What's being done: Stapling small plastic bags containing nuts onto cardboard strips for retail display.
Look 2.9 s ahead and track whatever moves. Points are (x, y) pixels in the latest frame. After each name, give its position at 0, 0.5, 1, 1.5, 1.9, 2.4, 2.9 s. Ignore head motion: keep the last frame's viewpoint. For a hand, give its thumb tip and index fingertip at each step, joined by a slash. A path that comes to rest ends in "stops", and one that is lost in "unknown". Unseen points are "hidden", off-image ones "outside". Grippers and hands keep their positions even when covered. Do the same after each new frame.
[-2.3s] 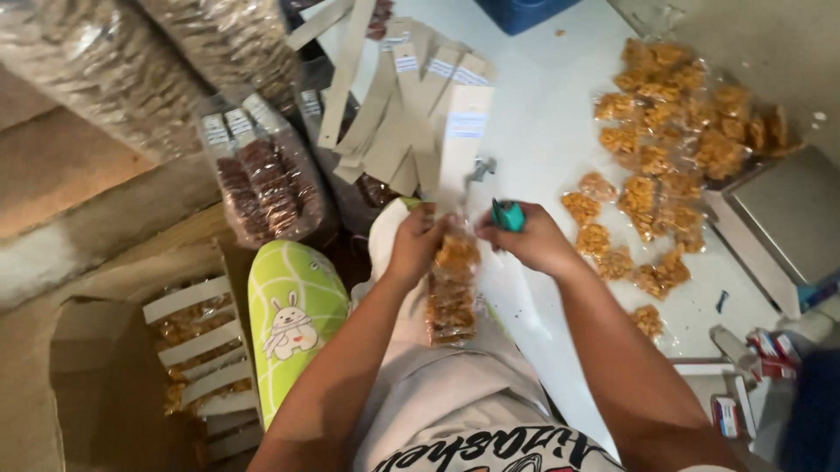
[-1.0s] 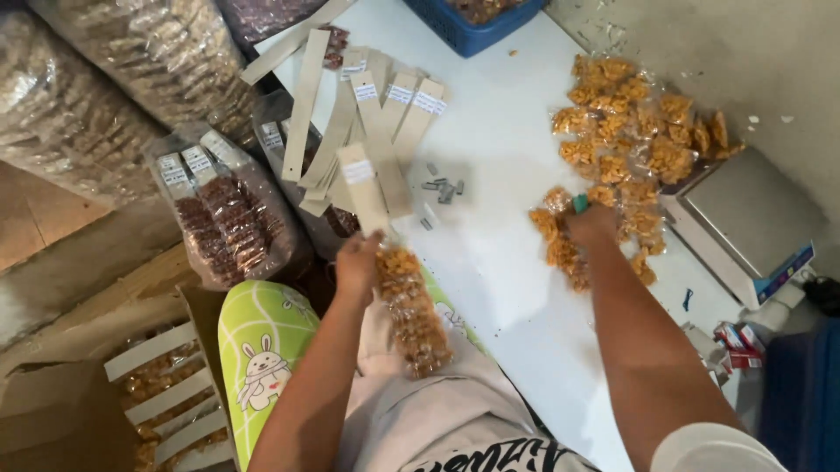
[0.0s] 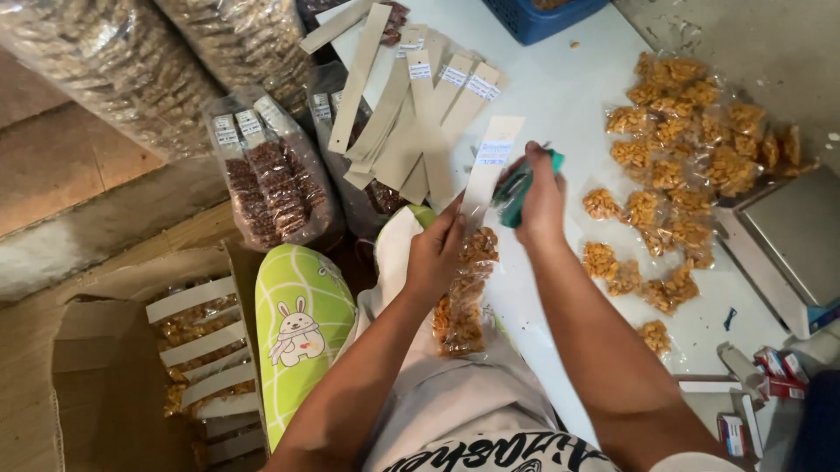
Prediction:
green stapler: (522, 186) (542, 180) (568, 205) (507, 177) (500, 180) (672, 221) (531, 186)
labeled cardboard strip with nut bags: (475, 236) (465, 237) (453, 236) (461, 233) (469, 257) (449, 243) (463, 237)
small bag of nuts: (601, 203) (601, 203) (510, 230) (451, 232) hidden hidden hidden
small bag of nuts: hidden hidden (632, 211) (632, 211) (632, 211) (632, 211) (478, 238)
left hand: (461, 225)/(462, 203) (456, 225)/(459, 213) (454, 200)/(444, 191) (451, 200)/(452, 187) (469, 219)/(470, 187) (445, 200)/(440, 200) (453, 182)/(456, 174)
right hand: (527, 144)/(518, 167) (513, 184)/(526, 186) (548, 222)/(545, 208) (468, 195)/(483, 185) (534, 132)/(500, 158) (645, 227)/(664, 232) (500, 205)/(504, 195)

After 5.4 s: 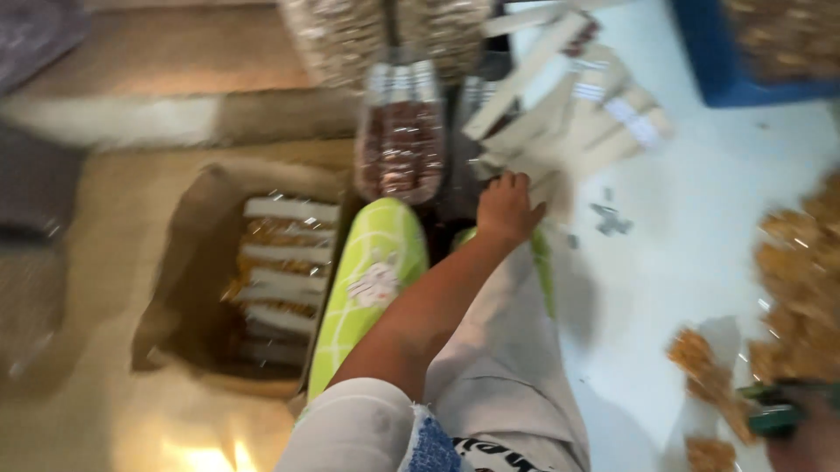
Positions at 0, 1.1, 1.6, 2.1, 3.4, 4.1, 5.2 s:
green stapler: (781, 412) (703, 346) (626, 316) (629, 286) (612, 260) (636, 296) (644, 261)
labeled cardboard strip: hidden (560, 129) (559, 138) (596, 192) (673, 185) (636, 174) (661, 181)
small bag of nuts: hidden (580, 314) (585, 302) (561, 303) (568, 286) hidden hidden
small bag of nuts: hidden (660, 320) (660, 320) (660, 320) (660, 320) (565, 304) (566, 300)
left hand: (545, 209)/(523, 185) (528, 188)/(515, 176) (525, 230)/(529, 227) (585, 267)/(587, 266) (565, 271)/(569, 256) (562, 266)/(570, 262) (559, 270)/(569, 266)
right hand: (765, 444)/(769, 393) (676, 341)/(682, 340) (601, 322)/(612, 313) (587, 288)/(599, 288) (622, 233)/(609, 240) (601, 301)/(602, 303) (653, 239)/(647, 247)

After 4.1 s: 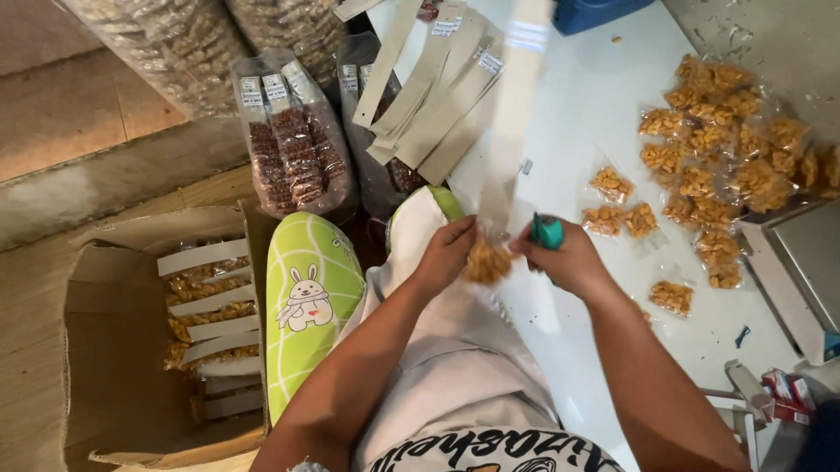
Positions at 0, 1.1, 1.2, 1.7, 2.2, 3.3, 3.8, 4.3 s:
green stapler: (546, 232) (553, 196) (594, 205) (590, 249) (540, 211) (620, 195) (533, 222) (532, 206)
labeled cardboard strip: (512, 118) (535, 118) (481, 135) (474, 120) (518, 128) (457, 159) (486, 137) (509, 124)
small bag of nuts: (488, 261) (486, 257) (473, 254) (469, 245) hidden hidden hidden hidden
small bag of nuts: (602, 219) (602, 219) (596, 223) (557, 244) (493, 250) hidden hidden hidden
small bag of nuts: (639, 219) (639, 219) (639, 219) (639, 219) (639, 219) hidden (488, 264) (482, 250)
left hand: (478, 225)/(486, 219) (474, 230)/(483, 224) (463, 224)/(469, 224) (473, 221)/(468, 205) (491, 221)/(498, 226) (455, 227)/(451, 232) (458, 217)/(466, 213) (473, 221)/(476, 208)
right hand: (518, 247)/(521, 248) (553, 173)/(551, 182) (564, 193)/(578, 198) (562, 255)/(573, 244) (512, 217)/(516, 208) (613, 205)/(622, 180) (504, 239)/(509, 227) (509, 207)/(514, 204)

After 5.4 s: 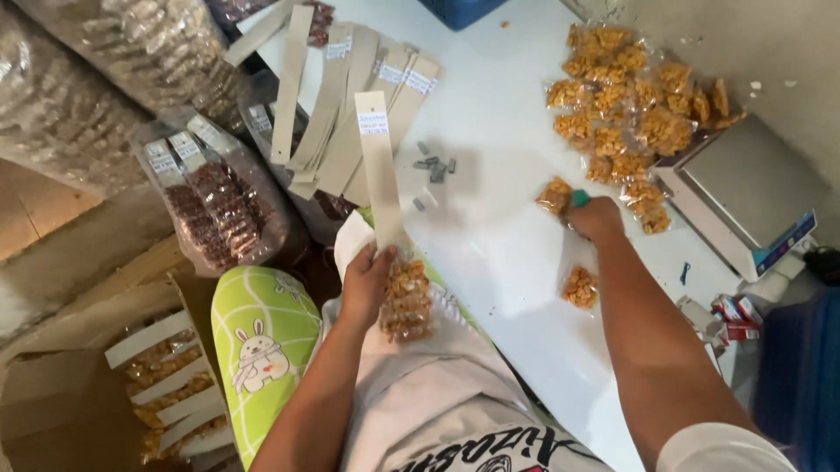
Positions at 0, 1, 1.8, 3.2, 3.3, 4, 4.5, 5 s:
green stapler: (579, 199) (461, 192) (604, 226) (455, 206) (463, 195) (553, 205) (606, 277) (448, 216)
labeled cardboard strip: (387, 216) (411, 164) (399, 231) (417, 190) (420, 189) (406, 195) (385, 221) (413, 210)
small bag of nuts: (555, 197) (411, 254) hidden hidden hidden hidden hidden hidden
small bag of nuts: (605, 255) (605, 255) (623, 256) (409, 262) (411, 262) hidden hidden hidden
small bag of nuts: (579, 287) (579, 287) (579, 287) (579, 287) (579, 287) (579, 287) (568, 287) (418, 258)
left hand: (391, 243)/(387, 237) (393, 235)/(399, 221) (389, 242)/(394, 239) (400, 231)/(402, 219) (400, 234)/(401, 217) (399, 241)/(397, 226) (377, 235)/(379, 229) (393, 220)/(400, 222)
right hand: (560, 219)/(579, 219) (447, 173)/(443, 185) (581, 230)/(587, 234) (427, 222)/(433, 215) (439, 189)/(442, 196) (525, 208)/(530, 210) (584, 299)/(597, 298) (439, 235)/(437, 216)

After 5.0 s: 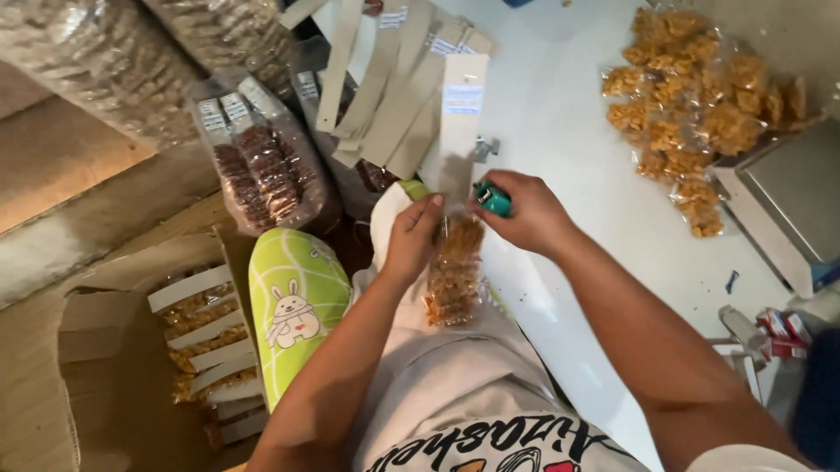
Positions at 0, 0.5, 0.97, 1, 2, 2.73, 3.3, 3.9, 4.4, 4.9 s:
green stapler: (492, 198) (514, 161) (492, 176) (493, 176) (612, 207) (500, 175) (495, 152) (589, 160) (662, 172) (582, 184)
labeled cardboard strip: (457, 190) (462, 193) (486, 185) (481, 202) (430, 211) (451, 200) (453, 197) (436, 206) (439, 219) (454, 216)
small bag of nuts: hidden hidden hidden hidden (595, 207) (453, 223) (456, 215) hidden hidden hidden
left hand: (435, 199)/(441, 201) (444, 214)/(448, 196) (465, 217)/(465, 181) (460, 216)/(460, 185) (431, 194)/(426, 194) (439, 184)/(448, 184) (438, 189)/(438, 162) (422, 189)/(423, 184) (428, 194)/(426, 200) (448, 188)/(447, 184)
right hand: (480, 217)/(481, 197) (497, 149)/(493, 151) (519, 131)/(499, 157) (518, 130)/(504, 156) (601, 220)/(614, 191) (476, 194)/(478, 182) (503, 112)/(485, 134) (574, 154)/(562, 161) (642, 189)/(648, 196) (557, 205)/(560, 194)

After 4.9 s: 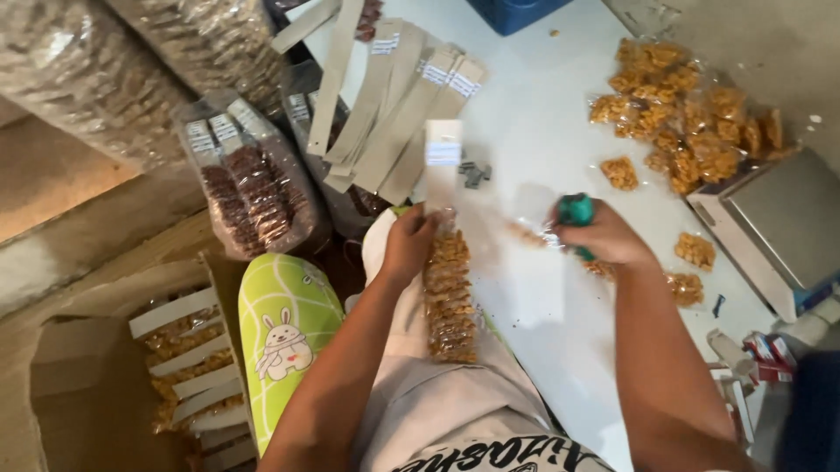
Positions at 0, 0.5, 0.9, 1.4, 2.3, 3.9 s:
green stapler: (574, 214) (494, 198) (485, 190) (538, 204) (484, 234) (477, 169)
labeled cardboard strip: (448, 243) (455, 238) (459, 244) (439, 240) (419, 244) (445, 272)
small bag of nuts: (529, 235) (458, 235) hidden hidden hidden hidden
small bag of nuts: (588, 218) (588, 218) (588, 218) (588, 218) (472, 249) hidden
left hand: (441, 216)/(440, 210) (442, 213)/(448, 204) (446, 220)/(447, 188) (428, 209)/(426, 205) (405, 197)/(408, 204) (444, 217)/(439, 180)
right hand: (550, 234)/(552, 223) (458, 211)/(468, 199) (495, 134)/(480, 152) (524, 224)/(541, 212) (478, 256)/(478, 213) (509, 115)/(483, 145)

